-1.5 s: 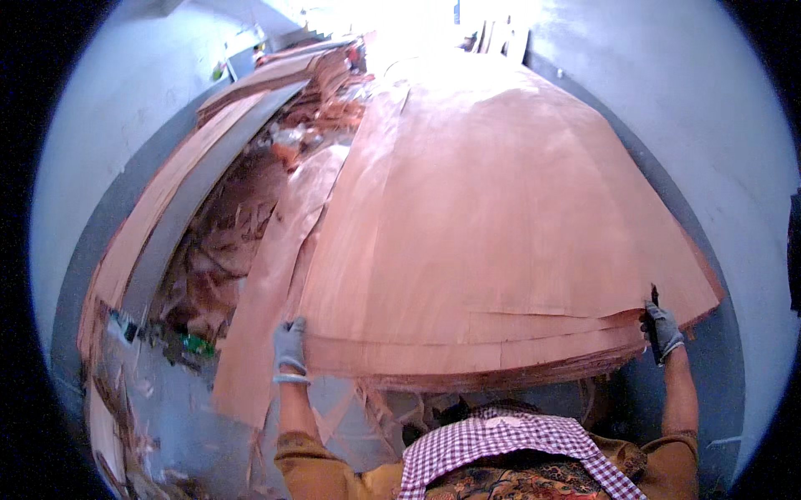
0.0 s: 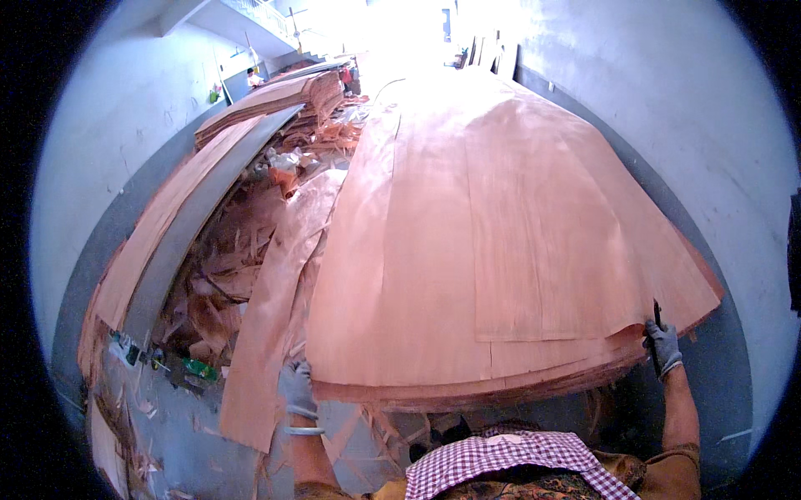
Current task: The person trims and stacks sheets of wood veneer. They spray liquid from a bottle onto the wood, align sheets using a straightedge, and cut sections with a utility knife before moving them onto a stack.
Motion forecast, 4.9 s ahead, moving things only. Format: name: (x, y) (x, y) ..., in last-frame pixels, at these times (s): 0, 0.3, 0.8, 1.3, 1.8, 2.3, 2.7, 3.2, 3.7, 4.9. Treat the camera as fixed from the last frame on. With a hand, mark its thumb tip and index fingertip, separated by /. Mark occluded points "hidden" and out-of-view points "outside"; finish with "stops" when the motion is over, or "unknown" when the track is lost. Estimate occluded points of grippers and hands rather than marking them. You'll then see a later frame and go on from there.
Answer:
black utility knife: (657, 314) (656, 316) (655, 308) (644, 298) (643, 306) (604, 335) (652, 309) (679, 314) hidden (503, 196)
long blue rod with black handle: (653, 352) (652, 352) (655, 352) (641, 337) (637, 340) (597, 334) (641, 315) (675, 312) (640, 202) (437, 138)
large wood veneer sheet: (476, 231) (474, 255) (500, 284) (501, 264) (511, 269) (512, 221) (528, 220) (529, 219) (163, 202) (163, 202)
left hand: (307, 363)/(307, 370) (311, 372)/(311, 379) (296, 377)/(294, 367) (291, 378)/(290, 376) (296, 371)/(301, 376) (392, 336)/(384, 324) (407, 345)/(397, 327) (402, 343)/(391, 328) (405, 346)/(397, 330) (302, 441)/(301, 435)
right hand: (649, 320)/(648, 333) (649, 321)/(648, 334) (646, 317)/(643, 330) (637, 309)/(634, 324) (635, 319)/(631, 333) (593, 358)/(597, 362) (639, 326)/(641, 333) (673, 323)/(678, 321) (685, 350)/(687, 351) (501, 214)/(506, 222)

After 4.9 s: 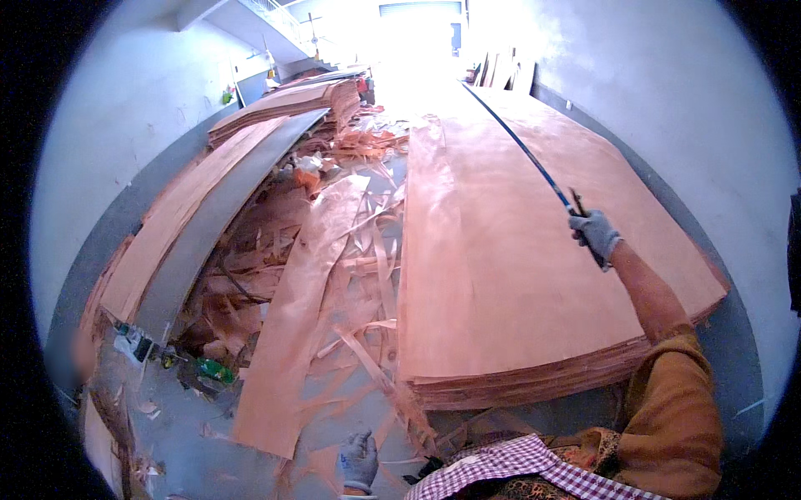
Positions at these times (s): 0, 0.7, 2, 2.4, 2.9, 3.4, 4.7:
black utility knife: (578, 204) (393, 227) (131, 392) (118, 374) (120, 317) (132, 306) (110, 294)
long blue rod with black handle: (526, 150) (328, 188) (122, 329) (110, 332) (104, 306) (109, 287) (102, 313)
large wood veneer sheet: (182, 206) (182, 206) (182, 206) (182, 206) (182, 206) (182, 206) (108, 272)
left hand: (372, 442)/(369, 437) outside (132, 443)/(137, 446) (108, 418)/(110, 421) (95, 382)/(97, 383) (100, 348)/(100, 350) (99, 318)/(103, 321)
right hand: (577, 218)/(579, 225) (384, 247)/(392, 253) (129, 397)/(136, 405) (116, 380)/(119, 387) (118, 324)/(120, 327) (128, 312)/(132, 312) (106, 298)/(110, 300)

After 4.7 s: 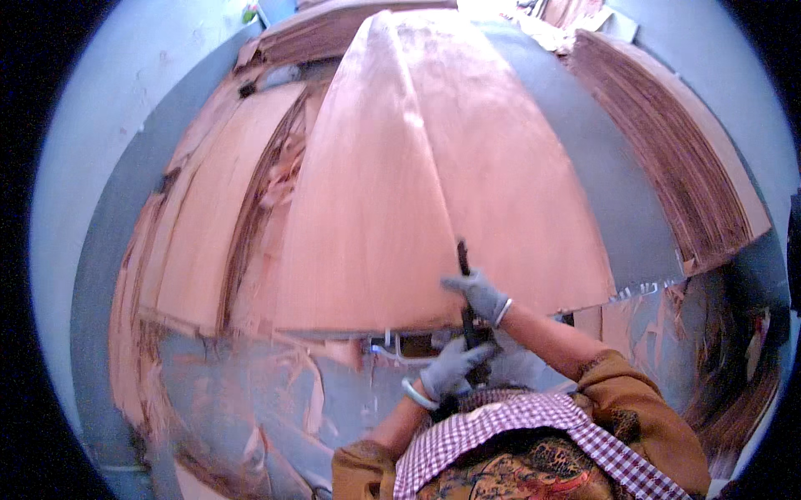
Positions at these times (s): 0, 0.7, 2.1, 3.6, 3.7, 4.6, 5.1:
black utility knife: (463, 259) (614, 213) (635, 284) (634, 294) (631, 290) (635, 280) (641, 268)
long blue rod with black handle: (469, 327) (632, 286) hidden hidden hidden hidden hidden
large wood veneer sheet: (432, 194) (438, 181) (439, 194) (425, 189) (422, 187) (433, 172) (441, 167)
left hand: (495, 349)/(501, 345) (292, 356)/(307, 335) (271, 318)/(275, 319) (248, 305)/(233, 300) (248, 303)/(232, 298) (262, 298)/(257, 296) (275, 305)/(275, 304)
right hand: (449, 278)/(445, 277) (605, 237)/(600, 225) (616, 295)/(619, 280) (623, 305)/(628, 299) (623, 301)/(627, 298) (627, 287)/(633, 279) (633, 272)/(635, 267)

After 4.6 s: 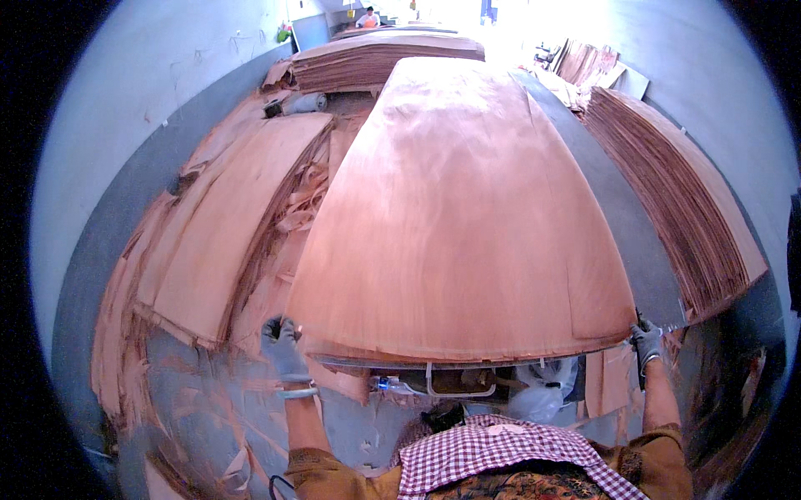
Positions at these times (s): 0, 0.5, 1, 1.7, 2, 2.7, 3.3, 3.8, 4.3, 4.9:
black utility knife: (640, 320) (645, 309) (646, 309) (635, 312) (636, 310) (630, 317) (629, 322) (658, 368) (634, 346) (598, 451)
long blue rod with black handle: hidden hidden (652, 356) hidden hidden (630, 363) (579, 171) (625, 247) (596, 227) (539, 205)
large wood veneer sheet: (457, 219) (464, 215) (455, 239) (462, 211) (468, 234) (474, 252) (468, 224) (526, 222) stops
left hand: (288, 321)/(283, 318) (295, 330)/(294, 330) (300, 330)/(300, 332) (298, 339)/(298, 340) (279, 338)/(281, 340) (278, 335)/(282, 338) (286, 339)/(286, 343) (310, 323)/(298, 312) (520, 316)/(513, 311) (604, 325)/(605, 323)
right hand: (632, 327)/(637, 320) (638, 313)/(639, 309) (641, 315)/(641, 317) (629, 317)/(629, 318) (629, 310)/(637, 302) (624, 320)/(628, 316) (622, 329)/(624, 323) (649, 373)/(650, 378) (631, 348)/(625, 347) (592, 464)/(588, 466)

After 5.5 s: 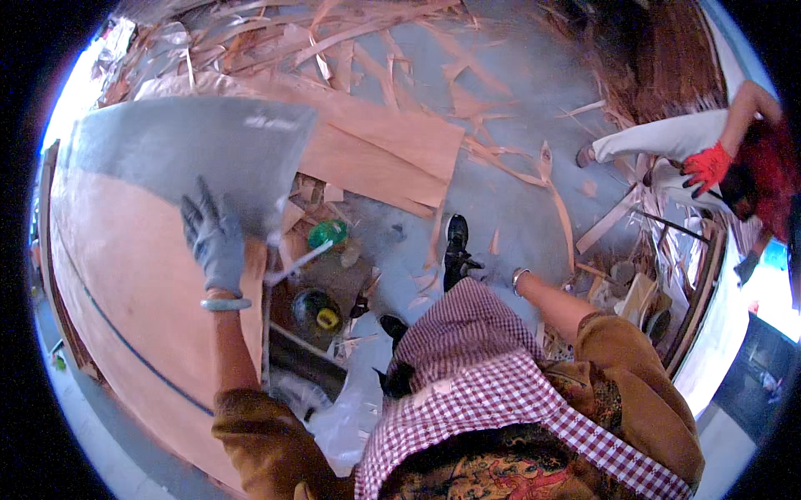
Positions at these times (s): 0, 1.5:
black utility knife: (473, 264) (413, 50)
long narrow veneer strip: (344, 137) (250, 37)
left hand: (229, 203)/(206, 186) (245, 224)/(211, 207)
right hand: (470, 273)/(465, 269) (426, 49)/(424, 50)

